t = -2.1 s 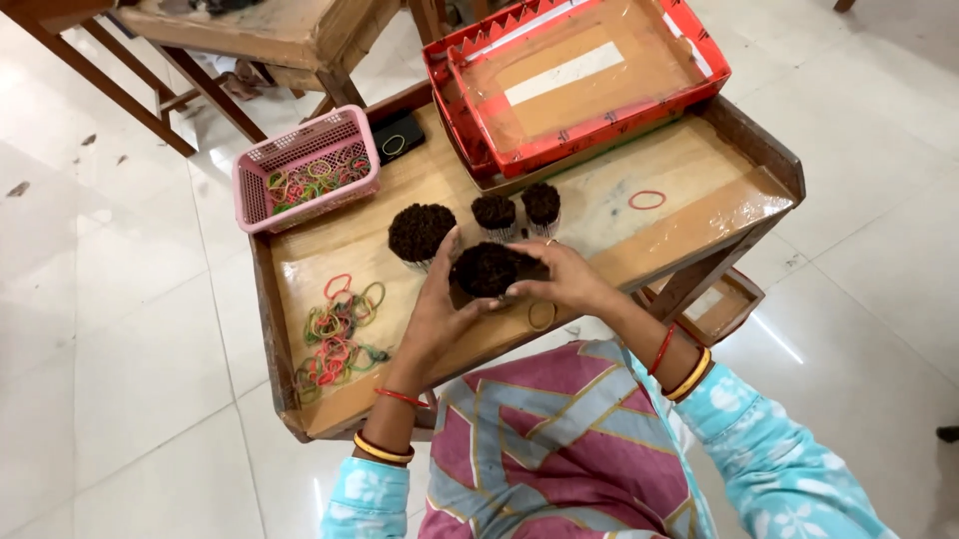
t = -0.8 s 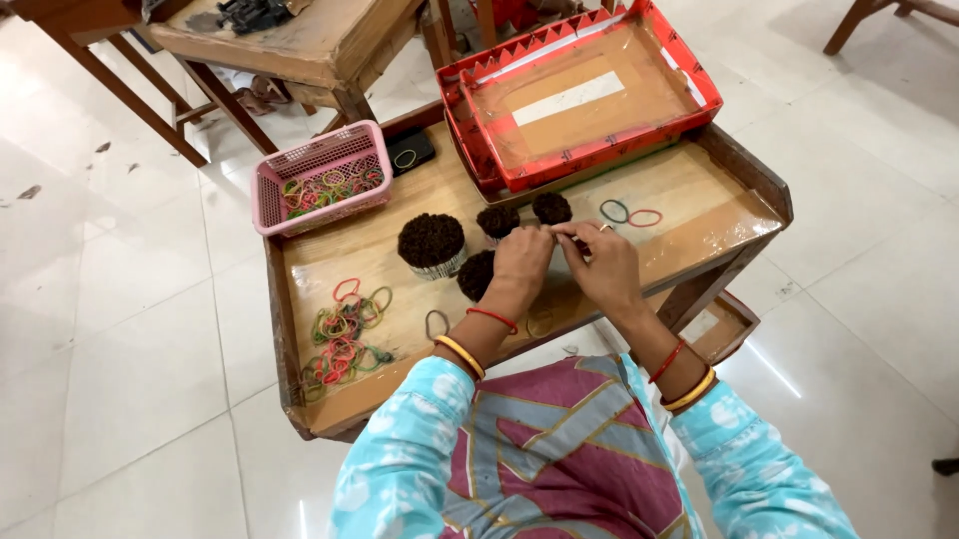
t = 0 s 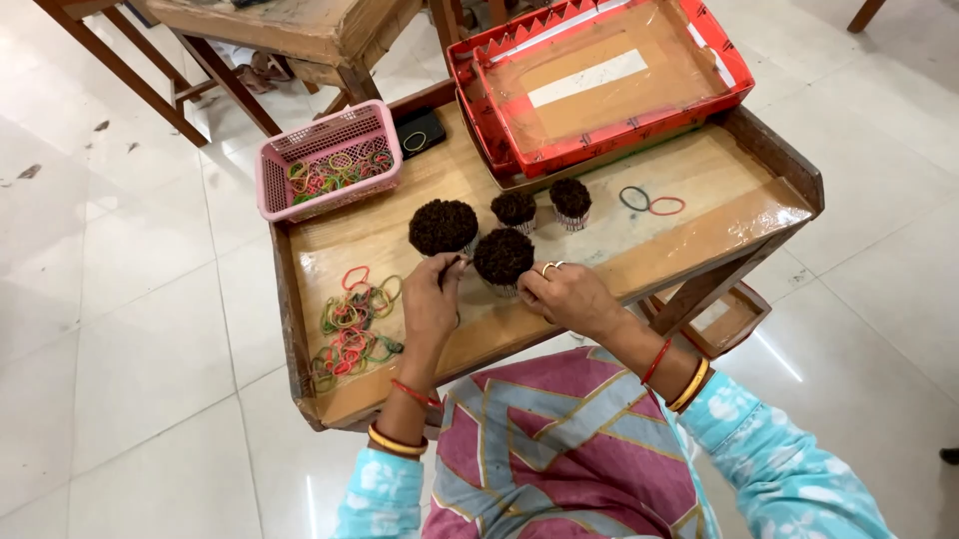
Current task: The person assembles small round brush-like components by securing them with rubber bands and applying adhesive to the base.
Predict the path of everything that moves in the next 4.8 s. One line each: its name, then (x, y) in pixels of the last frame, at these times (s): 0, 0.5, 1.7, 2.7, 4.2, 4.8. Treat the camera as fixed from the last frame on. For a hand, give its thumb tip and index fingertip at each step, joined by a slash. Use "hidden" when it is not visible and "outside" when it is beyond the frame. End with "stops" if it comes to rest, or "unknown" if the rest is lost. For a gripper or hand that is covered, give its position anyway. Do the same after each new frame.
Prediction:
medium dark bristle bundle: (503, 259) (505, 256) (511, 260) (457, 281) stops
small dark bristle bundle: (514, 211) (514, 211) (514, 211) (540, 226) (578, 241) (578, 241)
small dark bristle bundle: (569, 202) (569, 202) (569, 202) (569, 220) (592, 243) (592, 243)
yellow rubber band: hidden hidden (550, 289) hidden (558, 250) (562, 260)
left hand: (460, 261)/(459, 256) (508, 285)/(505, 280) (516, 288)/(497, 250) (537, 247)/(533, 210) (503, 225)/(513, 231) (525, 241)/(521, 249)
right hand: (525, 297)/(532, 291) (529, 302)/(530, 287) (559, 280)/(563, 271) (558, 247)/(574, 180) (585, 242)/(575, 253) (590, 222)/(577, 228)

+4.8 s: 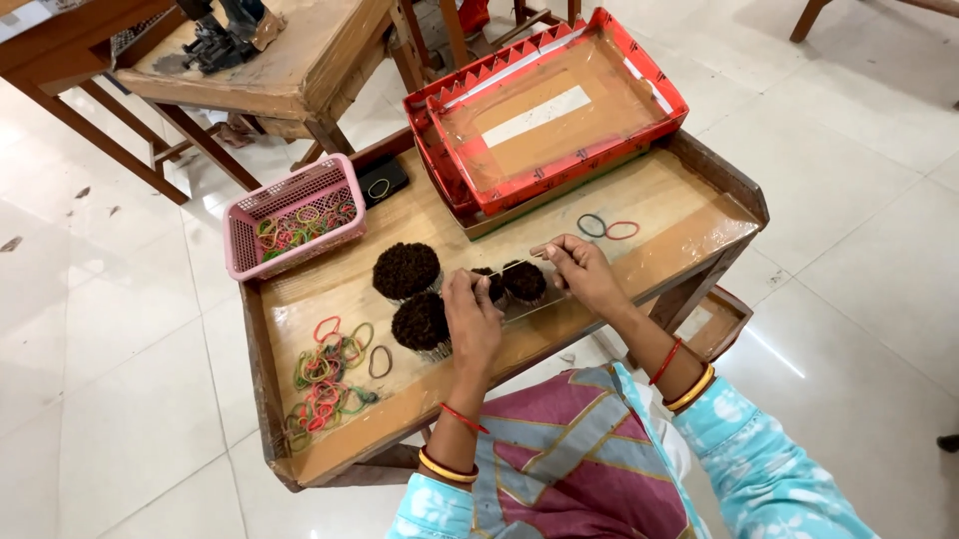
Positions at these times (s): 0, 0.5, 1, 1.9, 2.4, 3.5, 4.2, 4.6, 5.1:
small dark bristle bundle: (489, 286) (489, 286) (489, 286) (489, 286) (526, 288) (603, 304) (514, 298) (463, 283) (453, 283)
small dark bristle bundle: (524, 283) (524, 283) (524, 283) (524, 283) (546, 277) (591, 289) (527, 303) (485, 286) (473, 288)
yellow rubber band: (524, 289) (508, 270) (518, 295) (526, 298) (533, 301) hidden hidden hidden hidden
left hand: (483, 276)/(480, 284) (479, 279)/(481, 292) (468, 298)/(477, 307) (491, 266)/(491, 271) (496, 275)/(497, 271) (571, 298)/(556, 261) (526, 280)/(513, 257) (463, 259)/(465, 246) (459, 264)/(443, 252)
right hand: (547, 250)/(536, 256) (536, 255)/(529, 259) (561, 291)/(558, 298) (546, 250)/(546, 255) (554, 259)/(551, 254) (574, 276)/(570, 278) (549, 256)/(540, 260) (528, 280)/(520, 265) (496, 300)/(501, 291)

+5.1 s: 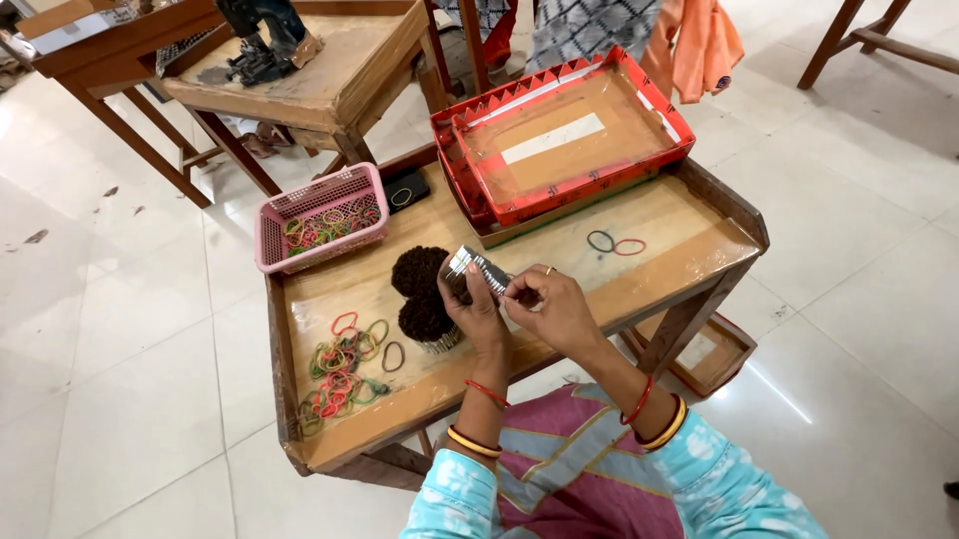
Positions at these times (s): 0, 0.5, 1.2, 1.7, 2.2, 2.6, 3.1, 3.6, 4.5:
small dark bristle bundle: (470, 275) (490, 273) (496, 271) (534, 288) (522, 289) (522, 289) (522, 289) (522, 289) hidden
small dark bristle bundle: (487, 284) (503, 286) (508, 280) (543, 283) (534, 280) (534, 280) (534, 280) (534, 280) hidden
large bristle bundle with pink bands: hidden hidden hidden hidden (419, 73) (419, 73) (448, 122) (170, 69) hidden
large bristle bundle with yellow and orange bands: hidden hidden hidden hidden (680, 100) (680, 100) (619, 156) (638, 190) outside
left hand: (473, 266)/(459, 256) (470, 272)/(490, 264) (469, 261)/(502, 254) (550, 298)/(535, 268) (498, 227)/(459, 180) (459, 216)/(413, 120) (485, 214)/(456, 119) (330, 246)/(157, 140) unknown
right hand: (506, 303)/(511, 295) (509, 274)/(514, 271) (581, 269)/(571, 269) (590, 233)/(585, 217) (597, 256)/(585, 255) (636, 149)/(681, 115) (651, 126)/(626, 122) (669, 145)/(619, 151) outside

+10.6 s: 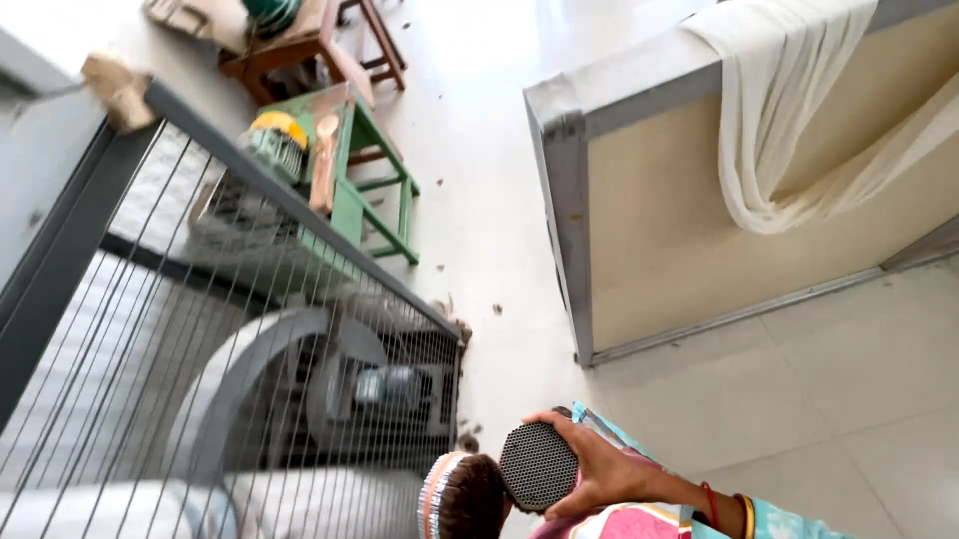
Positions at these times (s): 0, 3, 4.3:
large bristle bundle with pink bands: (462, 499) hidden outside
large bristle bundle with yellow and orange bands: (539, 464) outside outside
right hand: (552, 521)/(525, 422) outside outside

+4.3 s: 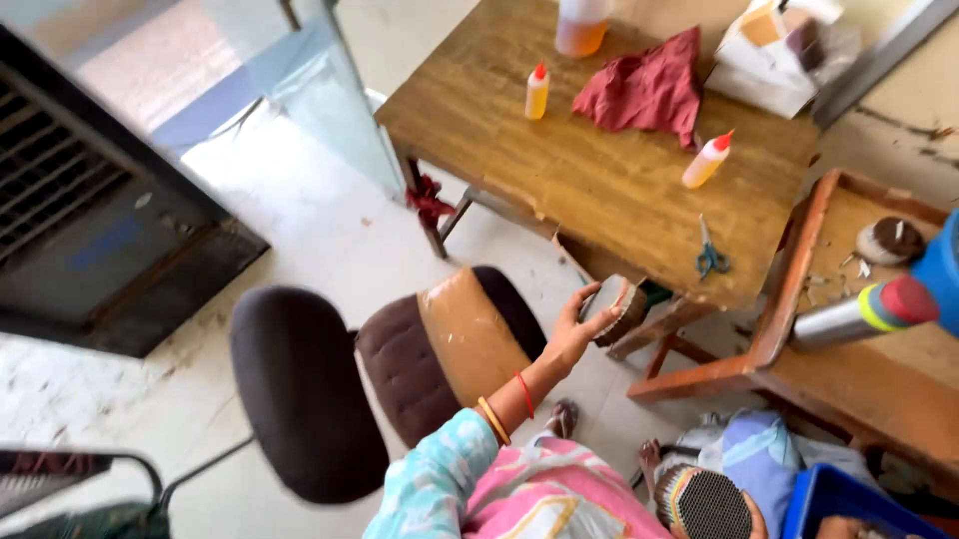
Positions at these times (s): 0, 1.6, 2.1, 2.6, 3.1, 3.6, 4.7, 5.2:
large bristle bundle with pink bands: (616, 310) (594, 158) stops
large bristle bundle with yellow and orange bands: (707, 506) hidden (647, 199) stops
red cloth rag: (647, 90) (647, 90) (647, 90) (647, 90) (648, 63) (549, 267) hidden hidden
left hand: (613, 307)/(598, 280) (544, 271)/(562, 268) unknown

